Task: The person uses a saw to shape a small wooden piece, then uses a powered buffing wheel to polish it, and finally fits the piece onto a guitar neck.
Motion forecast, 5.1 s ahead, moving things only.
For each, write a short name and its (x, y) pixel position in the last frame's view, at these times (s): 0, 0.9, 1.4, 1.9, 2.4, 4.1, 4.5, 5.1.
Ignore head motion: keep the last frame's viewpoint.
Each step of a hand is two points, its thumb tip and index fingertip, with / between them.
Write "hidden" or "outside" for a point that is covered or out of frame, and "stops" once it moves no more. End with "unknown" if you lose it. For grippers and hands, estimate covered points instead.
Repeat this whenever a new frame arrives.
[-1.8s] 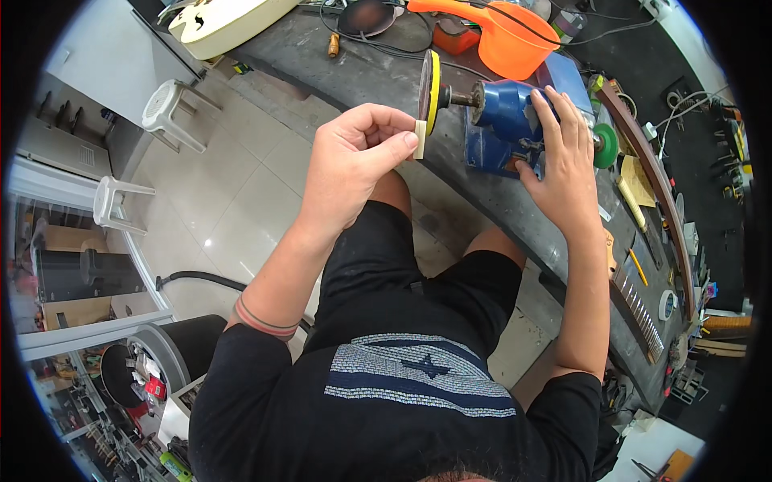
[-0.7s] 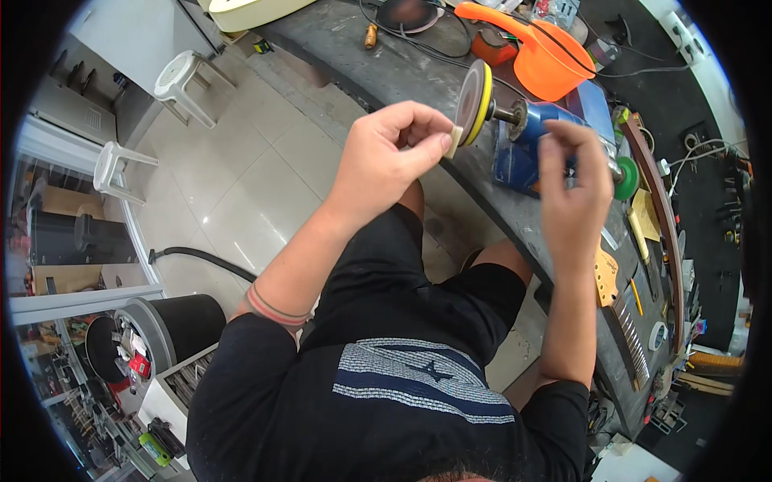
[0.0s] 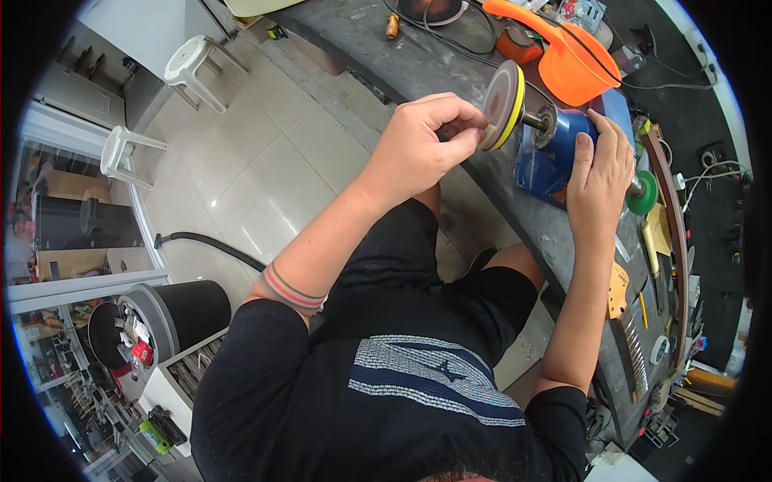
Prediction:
left hand: (476, 135)/(481, 130) (472, 132)/(479, 128) (472, 133)/(480, 129) (470, 132)/(478, 128) (469, 132)/(479, 129) (476, 127)/(483, 122) (472, 121)/(479, 113) (476, 123)/(480, 117)

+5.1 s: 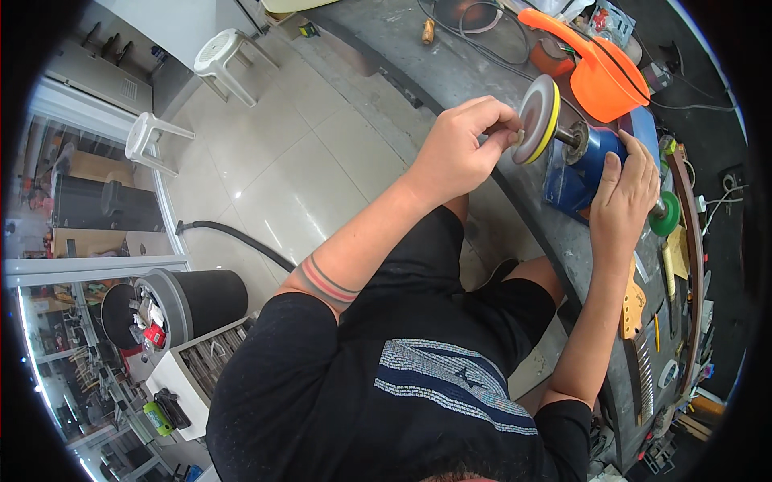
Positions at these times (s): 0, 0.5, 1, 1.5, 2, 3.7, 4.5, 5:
left hand: (509, 134)/(514, 128) (509, 138)/(514, 132) (509, 140)/(512, 135) (506, 143)/(509, 138) (502, 141)/(507, 135) (502, 143)/(508, 142) stops

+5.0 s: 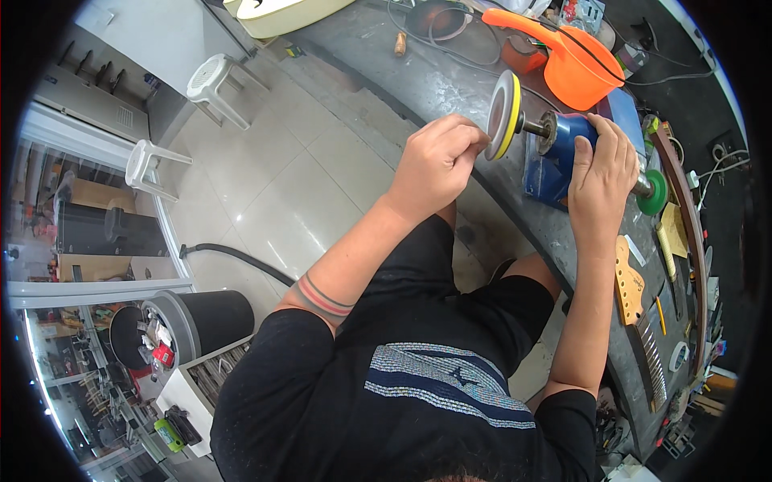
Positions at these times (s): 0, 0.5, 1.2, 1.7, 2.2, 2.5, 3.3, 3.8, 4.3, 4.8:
left hand: (472, 144)/(479, 142) (477, 140)/(481, 138) (478, 138)/(482, 133) (481, 131)/(484, 126) (481, 138)/(482, 132) (479, 138)/(482, 133) (475, 138)/(481, 136) (475, 140)/(482, 138) (475, 141)/(482, 139) (468, 134)/(474, 131)

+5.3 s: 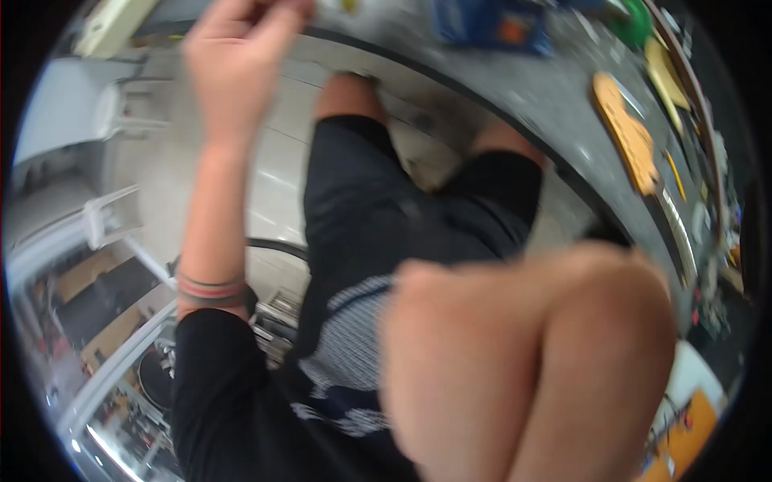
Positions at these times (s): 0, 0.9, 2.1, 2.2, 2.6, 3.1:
left hand: (276, 8)/outside (312, 9)/(313, 0) (315, 7)/(314, 1) (314, 8)/(313, 2) (310, 13)/(313, 7) (313, 14)/(316, 9)

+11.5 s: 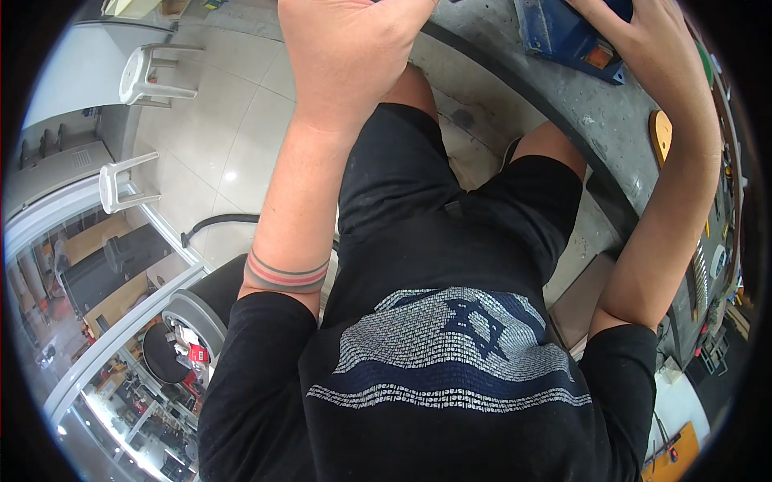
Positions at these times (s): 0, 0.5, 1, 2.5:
small cream guitar nut blank: hidden hidden (449, 27) (522, 174)
left hand: outside outside (442, 3)/(438, 5) (525, 166)/(527, 145)

